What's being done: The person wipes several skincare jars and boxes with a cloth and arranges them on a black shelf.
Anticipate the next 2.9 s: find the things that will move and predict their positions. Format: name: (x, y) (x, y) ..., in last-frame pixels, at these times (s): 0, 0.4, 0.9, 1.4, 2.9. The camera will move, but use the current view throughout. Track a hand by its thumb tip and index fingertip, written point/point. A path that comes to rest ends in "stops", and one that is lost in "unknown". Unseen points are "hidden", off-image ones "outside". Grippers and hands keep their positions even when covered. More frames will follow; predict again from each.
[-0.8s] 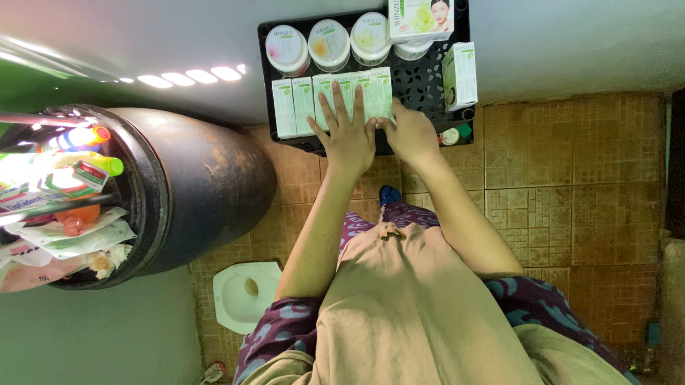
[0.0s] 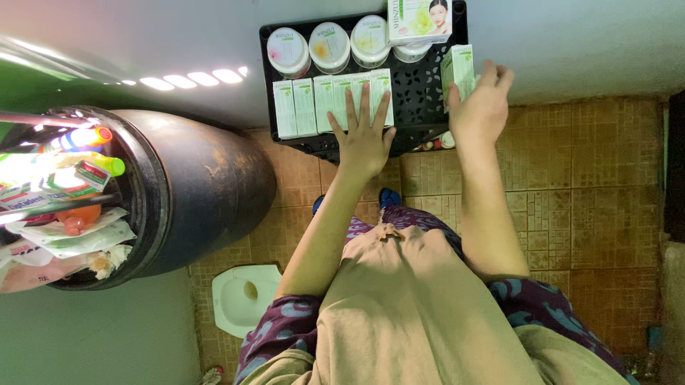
white and green soap box: (458, 73) (453, 75) (411, 115) (412, 87) (388, 106)
left hand: (393, 129)/(387, 92) (393, 133)/(386, 94) (393, 108)/(389, 73) (375, 105)/(369, 83) (399, 120)/(381, 89)
right hand: (454, 88)/(489, 63) (456, 96)/(475, 89) (430, 115)/(429, 91) (371, 112)/(366, 95) (416, 72)/(403, 81)

